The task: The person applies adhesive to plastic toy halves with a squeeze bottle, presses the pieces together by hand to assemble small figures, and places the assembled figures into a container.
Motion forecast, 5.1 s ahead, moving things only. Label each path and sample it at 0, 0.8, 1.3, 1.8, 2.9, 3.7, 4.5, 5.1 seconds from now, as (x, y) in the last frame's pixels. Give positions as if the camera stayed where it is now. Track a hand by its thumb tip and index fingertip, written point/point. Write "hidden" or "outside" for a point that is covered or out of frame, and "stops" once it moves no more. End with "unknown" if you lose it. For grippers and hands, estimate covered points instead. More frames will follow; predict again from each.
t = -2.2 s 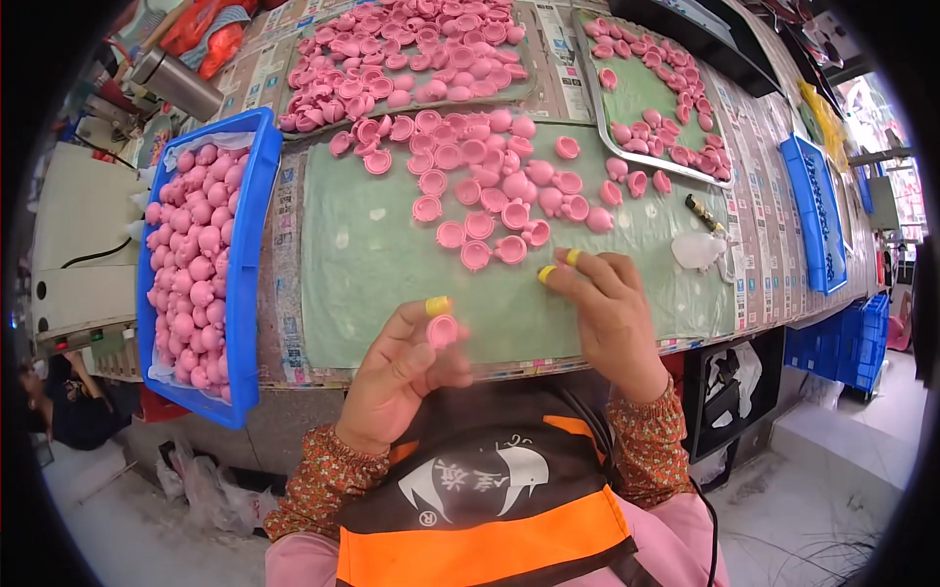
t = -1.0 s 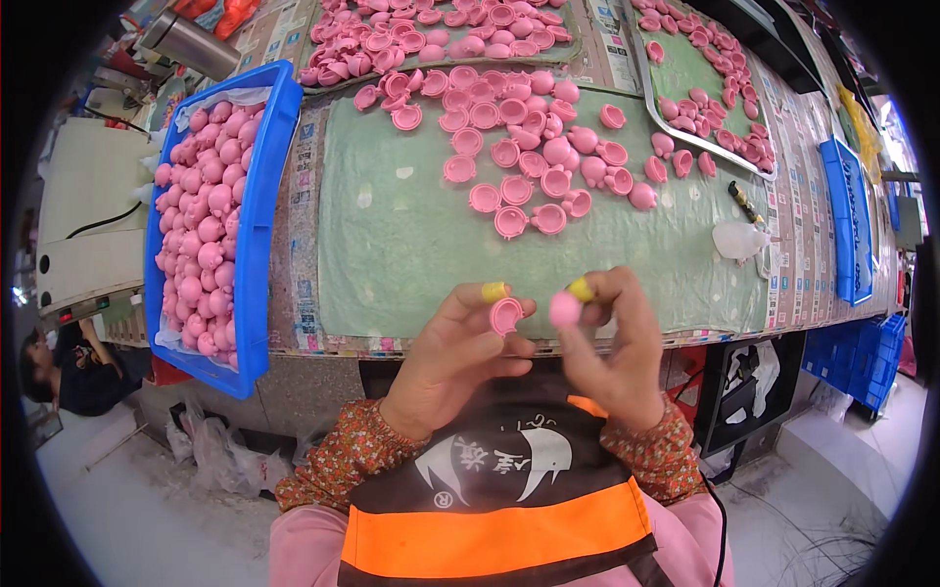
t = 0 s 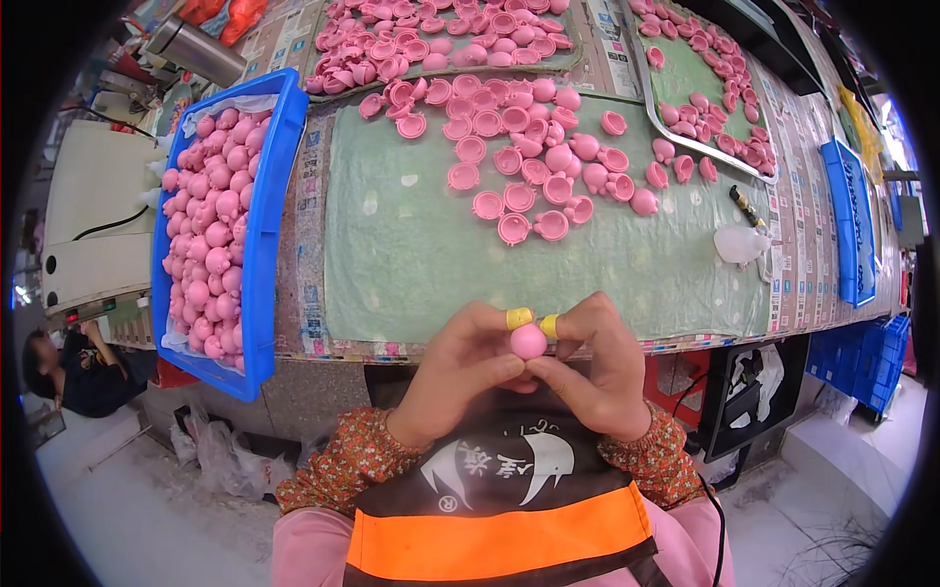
translucent glue squeeze bottle: (739, 245) (739, 245) (739, 245) (739, 245) (739, 245) (739, 245) (739, 249) (612, 310)
pink hollow toy half: (523, 345) (511, 356) (506, 353) (506, 373) (187, 231) hidden hidden hidden
pink domed toy half: (529, 342) (514, 355) (509, 352) (508, 373) (189, 228) hidden hidden hidden
left hand: (519, 369)/(518, 326) (508, 376)/(506, 337) (498, 368)/(497, 332) (507, 386)/(489, 354) (202, 238)/(185, 220) (263, 181)/(263, 150) (421, 150)/(413, 117) (556, 296)/(560, 278)
right hand: (537, 365)/(551, 335) (524, 369)/(533, 347) (519, 367)/(530, 338) (523, 387)/(522, 372) (685, 311)/(701, 292) (733, 278)/(762, 259) (721, 253)/(745, 246) (572, 308)/(601, 259)

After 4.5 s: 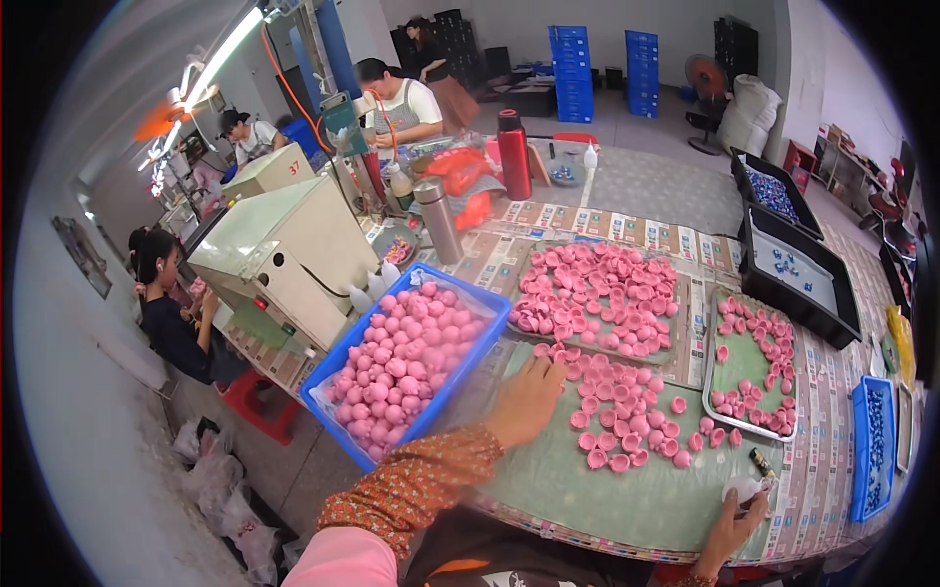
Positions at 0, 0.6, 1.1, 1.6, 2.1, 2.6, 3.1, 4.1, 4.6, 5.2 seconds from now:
translucent glue squeeze bottle: (745, 490) (635, 515) (621, 512) (623, 510) (608, 541) (597, 540) (597, 540) (612, 537) (602, 537) (594, 535)
pink hollow toy half: hidden (607, 501) (596, 514) (566, 502) (557, 506) (557, 509) (554, 513) (532, 501) (544, 498) (547, 508)
left hand: (558, 390)/(562, 368) (605, 498)/(612, 490) (584, 519)/(597, 507) (561, 504)/(577, 488) (546, 506)/(568, 496) (548, 513)/(567, 497) (546, 515)/(563, 503) (525, 505)/(540, 487) (532, 494)/(554, 487) (540, 499)/(559, 503)
right hand: (735, 497)/(756, 490) (611, 516)/(641, 488) (608, 512)/(623, 496) (615, 531)/(642, 497) (586, 564)/(612, 540) (572, 559)/(597, 545) (573, 558)/(598, 541) (588, 554)/(615, 530) (576, 553)/(600, 531) (568, 548)/(589, 530)

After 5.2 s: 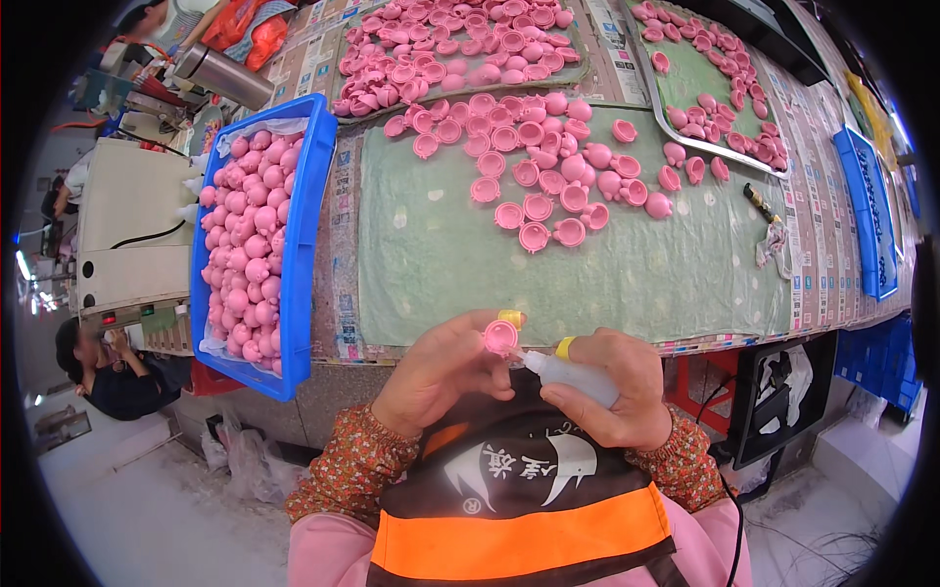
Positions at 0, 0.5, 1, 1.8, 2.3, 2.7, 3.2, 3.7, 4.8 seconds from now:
translucent glue squeeze bottle: (576, 380) (583, 389) (679, 301) hidden hidden hidden hidden (750, 240) (750, 240)
pink hollow toy half: (499, 338) (499, 340) (507, 327) (505, 282) (510, 255) (512, 242) (506, 256) (509, 267) (506, 278)
left hand: (481, 334)/(515, 321) (479, 337)/(507, 321) (499, 326)/(519, 316) (506, 296)/(520, 284) (499, 264)/(517, 249) (498, 262)/(516, 247) (490, 270)/(510, 247) (492, 280)/(516, 255) (488, 289)/(514, 262)
right hand: (550, 393)/(568, 360) (557, 399)/(578, 371) (675, 307)/(694, 261) (684, 211)/(698, 188) (590, 193)/(603, 164) (605, 199)/(612, 172) (614, 207)/(626, 183) (611, 228)/(636, 223) (612, 294)/(606, 275)

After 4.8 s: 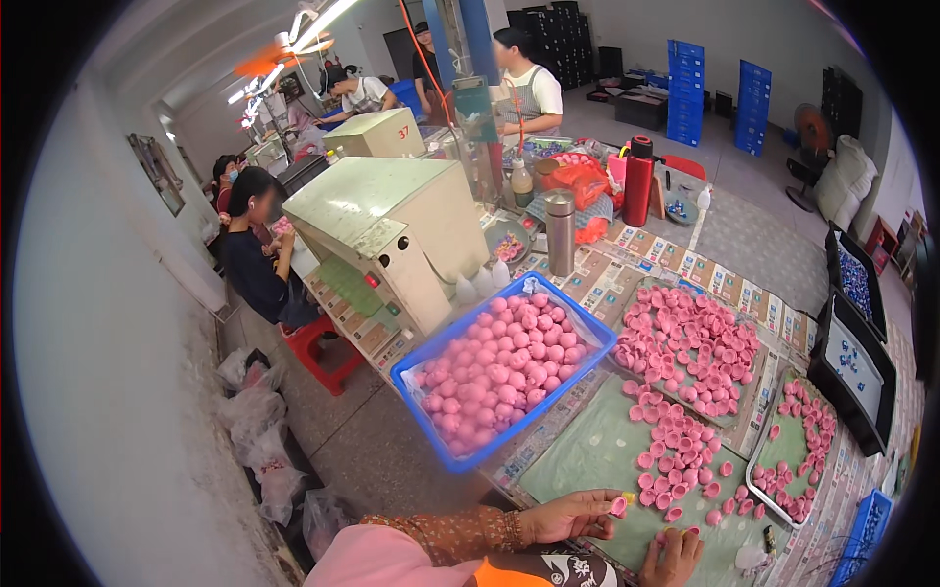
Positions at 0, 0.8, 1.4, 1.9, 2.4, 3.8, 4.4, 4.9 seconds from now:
pink hollow toy half: (618, 506) (628, 515) (621, 521) (626, 537) (624, 540) (609, 546) (609, 542) (599, 550)
pink domed toy half: hidden (665, 535) (659, 534) (629, 544) (626, 543) (610, 546) (610, 541) (600, 551)
left hand: (608, 506)/(626, 501) (618, 513)/(637, 509) (617, 526)/(629, 515) (617, 546)/(631, 526) (614, 548)/(627, 527) (600, 555)/(611, 535) (604, 547)/(610, 533) (595, 559)/(593, 540)
right hand: (656, 548)/(662, 536) (660, 538)/(669, 540) (653, 543)/(670, 533) (619, 554)/(647, 540) (617, 556)/(643, 541) (608, 560)/(629, 545) (610, 553)/(628, 543) (603, 565)/(612, 561)

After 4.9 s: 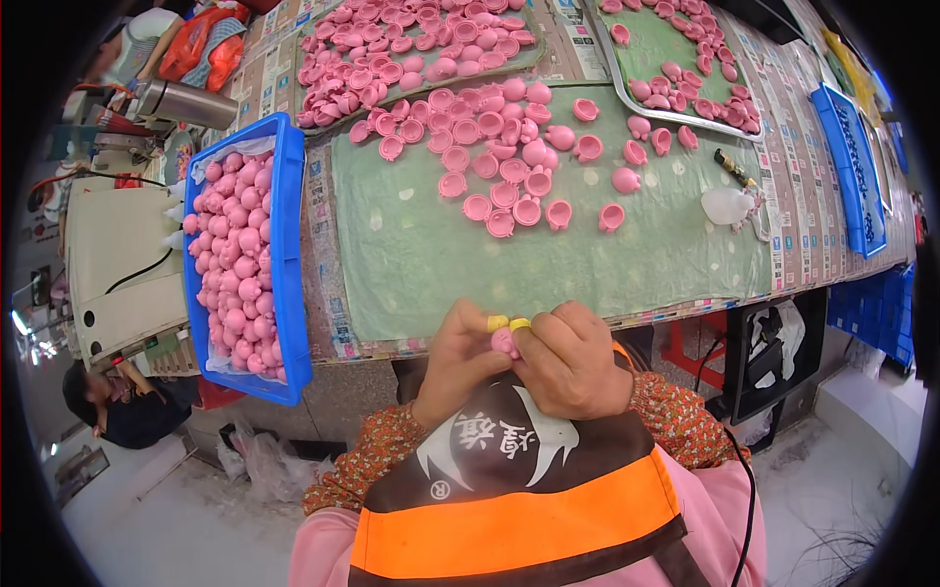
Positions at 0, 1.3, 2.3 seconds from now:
translucent glue squeeze bottle: (726, 205) (726, 205) (649, 269)
pink hollow toy half: (476, 207) (476, 207) (514, 276)
left hand: (510, 357)/(488, 331) (241, 305)/(224, 281) (509, 279)/(509, 258)
right hand: (528, 354)/(529, 348) (734, 254)/(753, 241) (628, 282)/(656, 240)

